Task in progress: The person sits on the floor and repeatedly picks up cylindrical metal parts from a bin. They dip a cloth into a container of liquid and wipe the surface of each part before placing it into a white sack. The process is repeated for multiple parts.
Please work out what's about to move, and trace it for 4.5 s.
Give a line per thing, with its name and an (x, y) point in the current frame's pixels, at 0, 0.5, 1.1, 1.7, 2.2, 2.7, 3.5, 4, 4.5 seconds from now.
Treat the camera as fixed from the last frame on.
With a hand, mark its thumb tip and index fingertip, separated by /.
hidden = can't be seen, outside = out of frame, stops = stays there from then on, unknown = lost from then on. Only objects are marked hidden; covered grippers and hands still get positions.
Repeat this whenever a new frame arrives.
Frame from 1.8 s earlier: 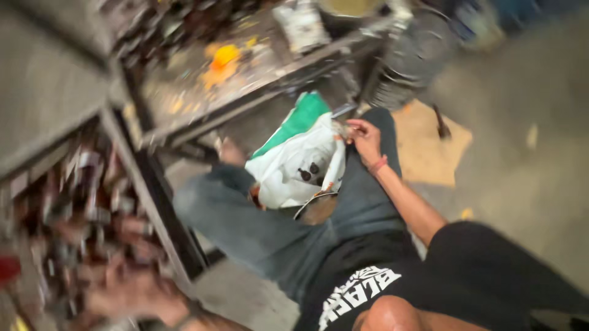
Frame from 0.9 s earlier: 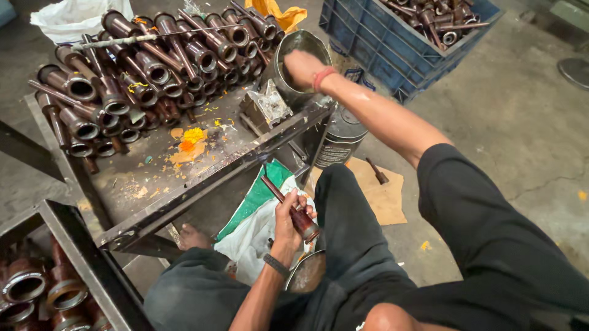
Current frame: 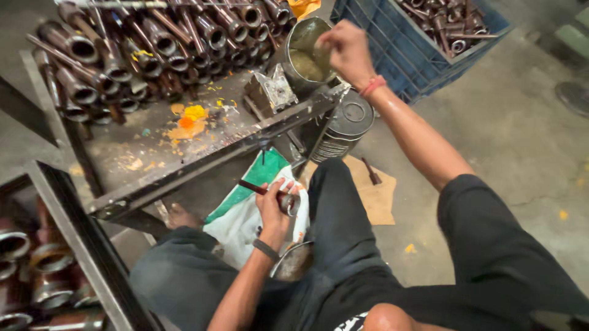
small wad of cloth: (322, 48) (318, 76) (294, 171) (281, 199) (281, 199) (292, 206) (281, 219) (290, 205) (286, 205)
brown metal cylinder with stem: (276, 197) (275, 195) (265, 187) (257, 194) (253, 192) (264, 194) (266, 187) (260, 193) (257, 202)
left hand: (282, 182)/(268, 182) (277, 177)/(265, 179) (263, 176)/(261, 178) (256, 182)/(241, 183) (235, 171)/(254, 185) (240, 177)/(264, 184) (251, 176)/(264, 175) (238, 183)/(263, 187) (246, 173)/(256, 188)
right hand: (329, 53)/(320, 49) (322, 76)/(318, 75) (302, 169)/(294, 164) (285, 202)/(284, 200) (284, 199)/(285, 200) (289, 208)/(293, 208) (285, 220)/(280, 219) (287, 206)/(287, 211) (285, 206)/(284, 208)

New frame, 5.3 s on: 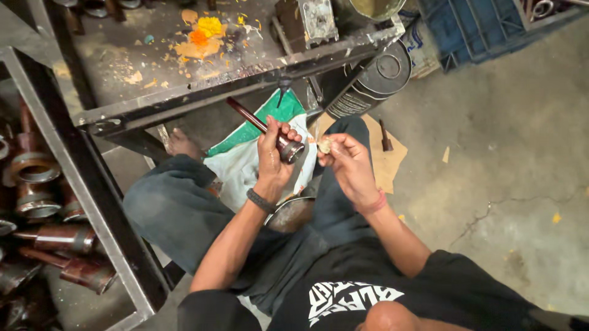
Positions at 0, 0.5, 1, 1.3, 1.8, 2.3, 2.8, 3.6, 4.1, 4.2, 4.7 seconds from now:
small wad of cloth: (324, 145) (299, 143) (293, 163) (317, 138) (304, 155) (305, 149) (309, 146) (304, 162) (307, 161) (304, 170) (331, 140)
brown metal cylinder with stem: (278, 141) (278, 144) (276, 141) (290, 131) (283, 141) (286, 140) (293, 141) (294, 139) (293, 147) (293, 146) (295, 153)
left hand: (266, 119)/(278, 128) (287, 126)/(281, 132) (288, 126)/(282, 133) (300, 133)/(293, 119) (301, 133)/(284, 135) (295, 127)/(288, 135) (297, 134)/(293, 131) (289, 125)/(298, 133) (289, 129)/(296, 137) (290, 130)/(297, 138) (303, 152)/(295, 157)
right hand: (332, 146)/(327, 141) (302, 146)/(299, 141) (298, 165)/(293, 162) (314, 137)/(314, 135) (304, 155)/(303, 153) (305, 151)/(303, 148) (313, 145)/(311, 142) (304, 162)/(299, 159) (307, 161)/(306, 157) (307, 167)/(303, 165) (329, 138)/(328, 136)

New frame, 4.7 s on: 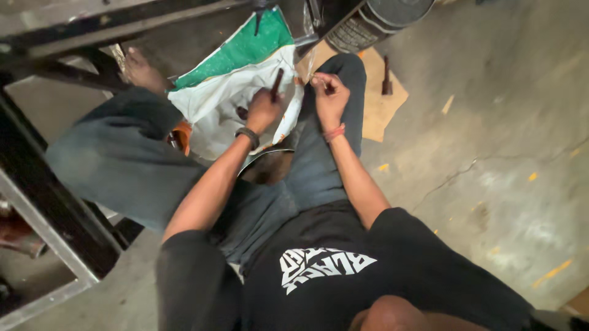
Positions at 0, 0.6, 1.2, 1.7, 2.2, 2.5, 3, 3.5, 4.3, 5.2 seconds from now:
small wad of cloth: (318, 83) (323, 62) (321, 62) (313, 71) (316, 74) (326, 73) (390, 53) hidden hidden hidden
brown metal cylinder with stem: (273, 94) (246, 107) (245, 104) hidden hidden hidden hidden hidden hidden hidden
brown metal cylinder with stem: (18, 237) (18, 237) (18, 237) (18, 237) (0, 223) outside (243, 96) (218, 36) (212, 33) (219, 32)
left hand: (283, 93)/(273, 99) (254, 97)/(248, 97) (251, 107)/(249, 106) (252, 115)/(241, 106) (32, 219)/(7, 241) outside (270, 83)/(254, 70) (243, 56)/outside (231, 41)/outside (237, 37)/outside
right hand: (314, 80)/(314, 77) (324, 63)/(324, 59) (320, 63)/(322, 59) (321, 68)/(315, 66) (316, 68)/(316, 68) (323, 70)/(323, 69) (390, 57)/(395, 46) outside outside unknown

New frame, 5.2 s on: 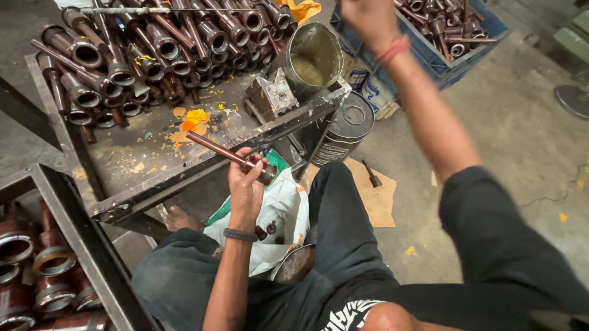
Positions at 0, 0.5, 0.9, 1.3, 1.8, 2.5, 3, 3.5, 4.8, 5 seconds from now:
small wad of cloth: hidden (321, 63) (304, 123) (263, 168) (272, 183) (304, 187) (313, 199) (324, 192) (317, 173) (312, 172)
brown metal cylinder with stem: (250, 165) (250, 167) (242, 163) (239, 164) (243, 171) (277, 173) (285, 177) (293, 179) stops
left hand: (261, 164)/(248, 149) (260, 167)/(245, 151) (249, 164)/(235, 153) (245, 165)/(231, 155) (257, 174)/(234, 161) (284, 176)/(280, 165) (291, 178)/(291, 167) (302, 190)/(299, 172) (309, 186)/(299, 168) (311, 186)/(299, 170)

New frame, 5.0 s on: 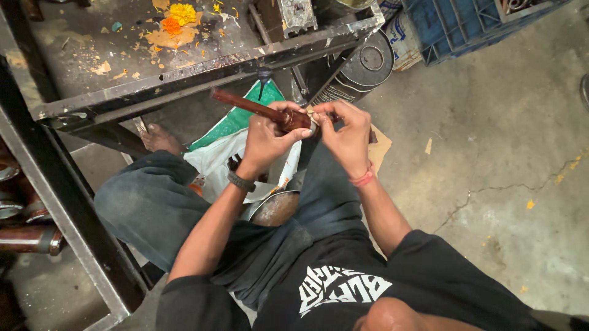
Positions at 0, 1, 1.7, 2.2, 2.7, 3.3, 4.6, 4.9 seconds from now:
small wad of cloth: (313, 115) (311, 128) (289, 149) (296, 136) (292, 139) hidden (287, 142) (308, 110)
brown metal cylinder with stem: (287, 119) (284, 121) (267, 130) (270, 131) (265, 128) (284, 120) (264, 118) (285, 106)
left hand: (308, 131)/(297, 109) (306, 123)/(296, 119) (283, 117)/(276, 120) (284, 116)/(278, 121) (281, 113)/(274, 121) (304, 138)/(296, 96) (277, 108)/(268, 111) (291, 118)/(279, 94)
right hand: (320, 113)/(318, 108) (313, 134)/(315, 123) (297, 152)/(291, 147) (301, 139)/(294, 134) (294, 138)/(296, 137) (302, 124)/(292, 118) (289, 137)/(292, 136) (308, 113)/(310, 109)

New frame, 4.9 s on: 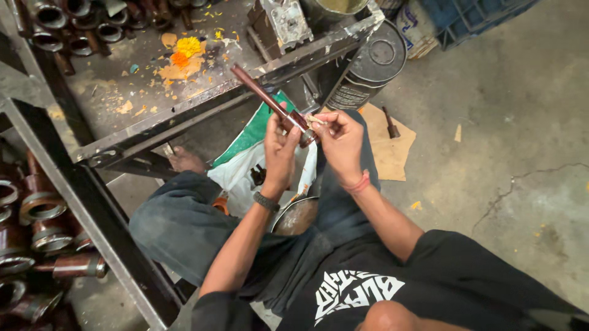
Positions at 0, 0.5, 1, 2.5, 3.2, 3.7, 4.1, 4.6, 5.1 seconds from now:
small wad of cloth: (314, 120) (286, 161) (295, 153) (315, 133) (314, 134) (310, 137) (309, 141) (309, 139) (304, 145)
brown metal cylinder with stem: (291, 120) (270, 127) (274, 130) (273, 164) (272, 164) hidden hidden hidden hidden
brown metal cylinder with stem: (8, 294) (8, 294) (8, 294) (8, 294) (8, 294) (8, 294) (2, 282) (27, 306) (253, 144)
left hand: (298, 131)/(283, 109) (283, 124)/(272, 119) (284, 123)/(277, 122) (285, 168)/(280, 165) (281, 169)/(279, 168) (273, 154)/(260, 149) (41, 256)/outside (56, 301)/outside (272, 147)/(259, 137)
right hand: (313, 124)/(315, 120) (296, 152)/(291, 152) (300, 147)/(296, 146) (317, 137)/(317, 133) (314, 136)/(314, 131) (305, 134)/(307, 134) (304, 136)/(306, 135) (304, 135)/(306, 135) (307, 146)/(302, 139)

